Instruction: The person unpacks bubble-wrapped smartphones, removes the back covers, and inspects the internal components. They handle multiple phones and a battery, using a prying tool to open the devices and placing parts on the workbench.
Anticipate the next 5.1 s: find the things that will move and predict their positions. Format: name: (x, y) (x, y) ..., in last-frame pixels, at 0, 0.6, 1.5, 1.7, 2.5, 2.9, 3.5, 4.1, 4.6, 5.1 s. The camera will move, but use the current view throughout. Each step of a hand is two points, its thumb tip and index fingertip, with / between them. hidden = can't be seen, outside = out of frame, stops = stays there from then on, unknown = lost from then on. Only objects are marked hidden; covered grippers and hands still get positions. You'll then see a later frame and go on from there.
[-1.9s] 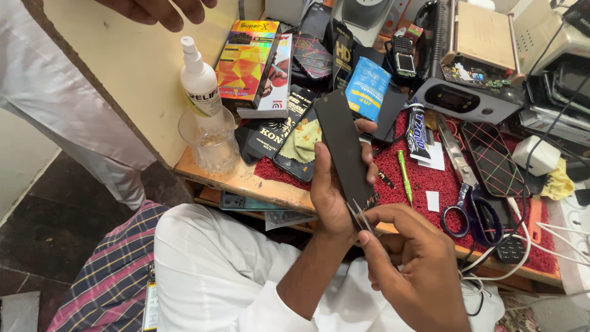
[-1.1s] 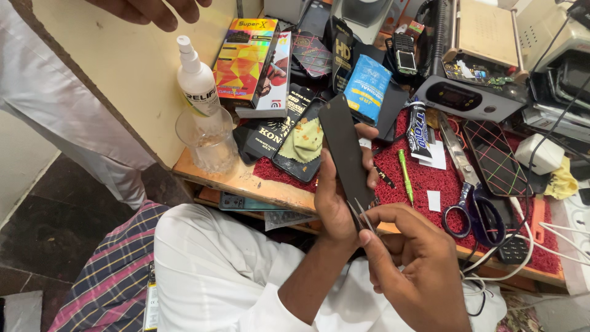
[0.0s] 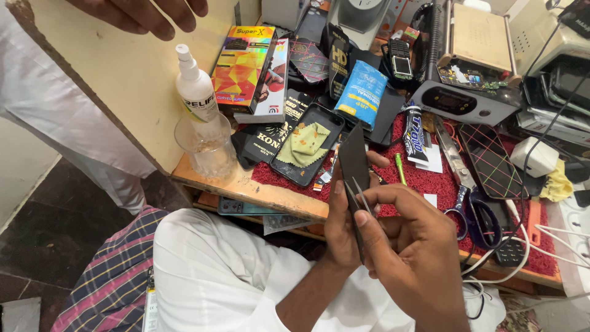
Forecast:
black phone display panel: (355, 177) (356, 173) (326, 187) (327, 187) (332, 191) (334, 193) (341, 201) (358, 221) (359, 227) (362, 230)
metal tweezers: (365, 205) (362, 194) (399, 236) (397, 239) (394, 241) (398, 241) (404, 239) (416, 220) (425, 215) (435, 207)
left hand: (333, 181)/(366, 157) (336, 197)/(369, 165) (323, 180)/(333, 149) (325, 183)/(336, 152) unknown
right hand: (362, 218)/(360, 206) (357, 203)/(356, 192) (398, 251)/(397, 228) (394, 254)/(390, 230) (394, 254)/(388, 228) (392, 248)/(387, 224) (394, 242)/(393, 217) (408, 226)/(407, 202) (416, 221)/(418, 196) (428, 214)/(430, 193)

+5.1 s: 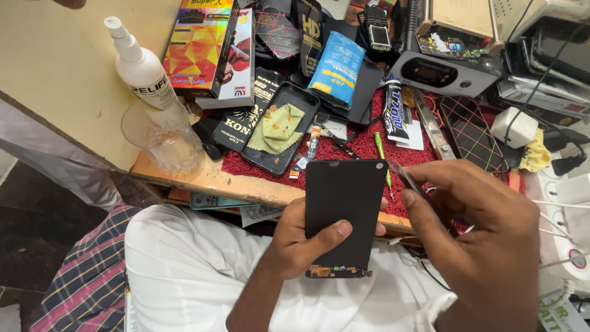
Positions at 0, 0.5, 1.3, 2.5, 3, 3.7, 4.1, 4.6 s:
metal tweezers: (417, 189) (419, 176) (407, 172) (397, 171) (442, 171) (418, 176) (397, 181) (388, 184)
left hand: (346, 226)/(365, 209) (347, 232)/(363, 216) (344, 231)/(360, 216) (352, 226)/(353, 226) (349, 224)/(359, 220) (349, 229)/(359, 225) (348, 234)/(359, 228) (349, 238)/(359, 231)
right hand: (410, 196)/(412, 174) (427, 188)/(419, 162) (408, 181)/(397, 160) (385, 178)/(385, 163) (408, 165)/(421, 169) (401, 179)/(404, 166) (392, 185)/(389, 168) (388, 190)/(381, 171)

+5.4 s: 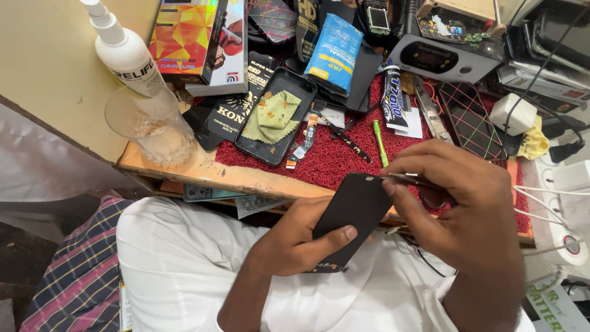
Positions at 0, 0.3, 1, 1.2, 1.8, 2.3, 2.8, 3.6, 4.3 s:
black phone display panel: (349, 219) (349, 213) (320, 190) (309, 185) (301, 185) (300, 186) (300, 186) (299, 186) (288, 186)
metal tweezers: (406, 180) (390, 190) (407, 182) (381, 210) (363, 239) (366, 242) (356, 245) (347, 248) (342, 252)
left hand: (352, 233)/(358, 225) (346, 232)/(355, 218) (297, 163)/(338, 156) (269, 150)/(324, 146) (252, 152)/(310, 145) (252, 153)/(307, 142) (251, 155)/(306, 145) (249, 158)/(301, 145) (237, 165)/(289, 150)
right hand: (392, 184)/(393, 171) (388, 201)/(387, 181) (388, 184)/(397, 182) (375, 218)/(372, 201) (361, 251)/(346, 236) (359, 251)/(349, 238) (348, 255)/(334, 241) (336, 257)/(324, 247) (327, 260)/(318, 248)

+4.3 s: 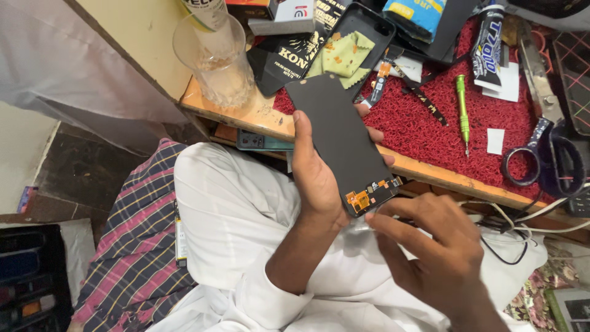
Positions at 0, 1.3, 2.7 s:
black phone display panel: (343, 145) (331, 5) (333, 36)
metal tweezers: (396, 219) (482, 44) hidden
blue and yellow packet: (415, 12) (415, 12) (412, 61)
left hand: (292, 116)/(350, 104) outside (385, 8)/(427, 13)
right hand: (377, 225)/(371, 212) (466, 51)/(474, 56) (466, 107)/(483, 91)

